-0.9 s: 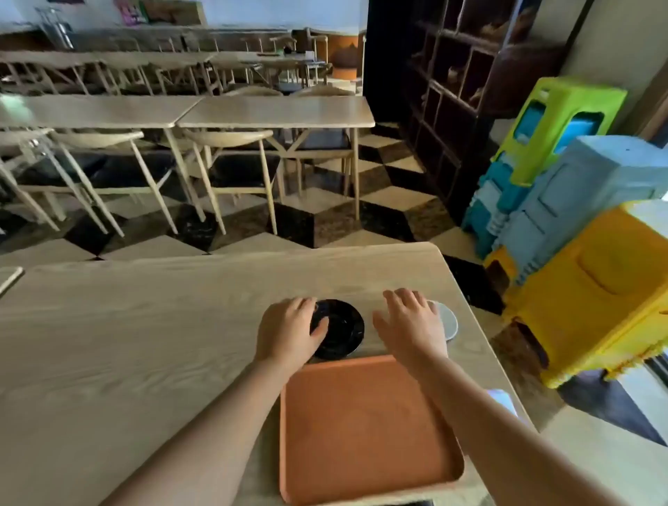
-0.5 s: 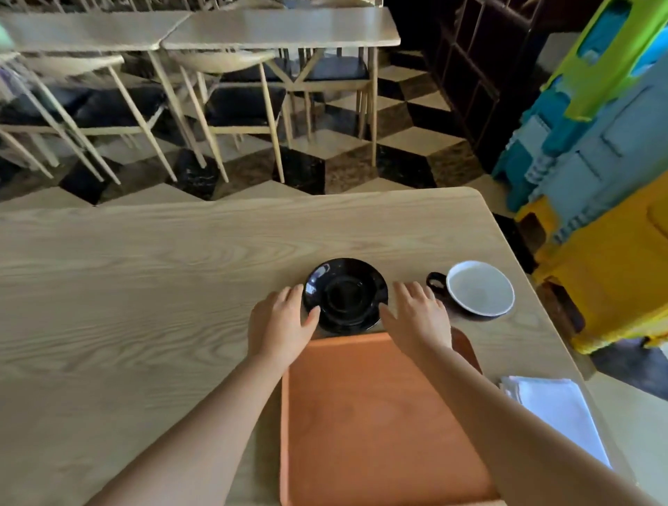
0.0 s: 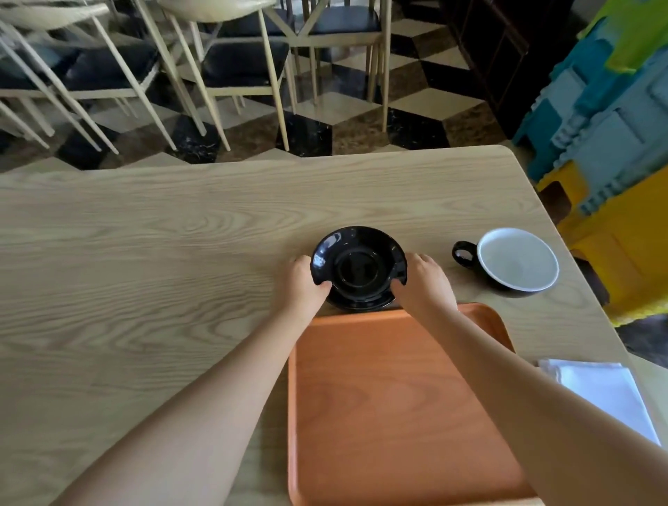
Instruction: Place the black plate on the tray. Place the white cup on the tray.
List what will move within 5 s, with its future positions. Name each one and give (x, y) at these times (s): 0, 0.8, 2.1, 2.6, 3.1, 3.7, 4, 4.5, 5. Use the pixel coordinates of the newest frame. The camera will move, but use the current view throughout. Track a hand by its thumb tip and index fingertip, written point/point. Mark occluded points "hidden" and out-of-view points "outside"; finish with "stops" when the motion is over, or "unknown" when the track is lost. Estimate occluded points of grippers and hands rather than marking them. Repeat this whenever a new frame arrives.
black plate: (358, 266) (341, 366) (352, 376) stops
white cup with black outside: (516, 262) (516, 262) (516, 262) (508, 260) (491, 296) (477, 323) stops
folded white napkin: (605, 402) (605, 402) (605, 402) (605, 402) (605, 402) (605, 402) (605, 402) (605, 402) (618, 421)
left hand: (327, 284)/(319, 278) (288, 377)/(303, 365) (478, 279)/(476, 228) (481, 281)/(479, 253) (460, 337)/(454, 311) (447, 360)/(436, 334) (466, 378)/(450, 326) outside/(581, 453) (623, 491)/(592, 435)
right hand: (400, 279)/(403, 270) (403, 369)/(386, 340) (532, 295)/(541, 261) (518, 305)/(536, 290) (517, 346)/(528, 312) (519, 361)/(510, 341) (523, 373)/(515, 340) (622, 438)/(623, 401) (659, 438)/(634, 398)

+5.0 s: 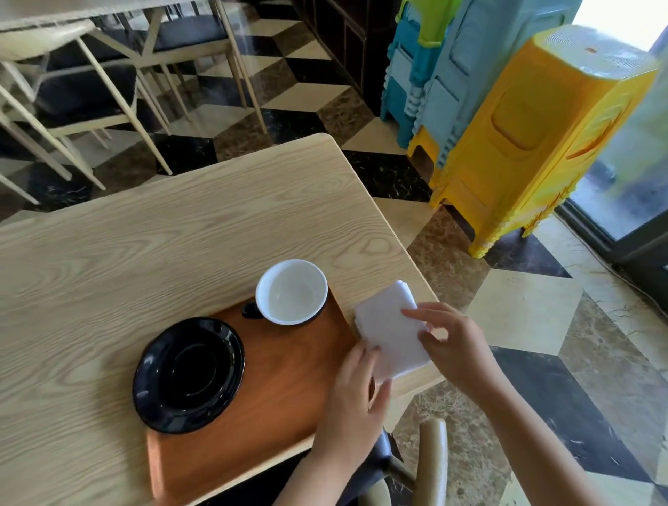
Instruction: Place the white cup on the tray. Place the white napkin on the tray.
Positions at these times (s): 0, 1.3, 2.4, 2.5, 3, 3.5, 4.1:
black plate: (189, 375) (189, 375) (193, 390) (194, 395) stops
folded white napkin: (394, 331) (317, 377) stops
left hand: (392, 379)/(383, 347) (307, 421)/(306, 383) (184, 493)/(189, 447) (186, 500)/(190, 451) (185, 484)/(178, 438) (279, 302)/(259, 265) (256, 310)/(257, 286)
right hand: (421, 332)/(400, 310) (341, 385)/(341, 365) (246, 435)/(243, 410) (248, 441)/(242, 415) (245, 443)/(242, 416) (318, 287)/(323, 260) (323, 297)/(310, 279)

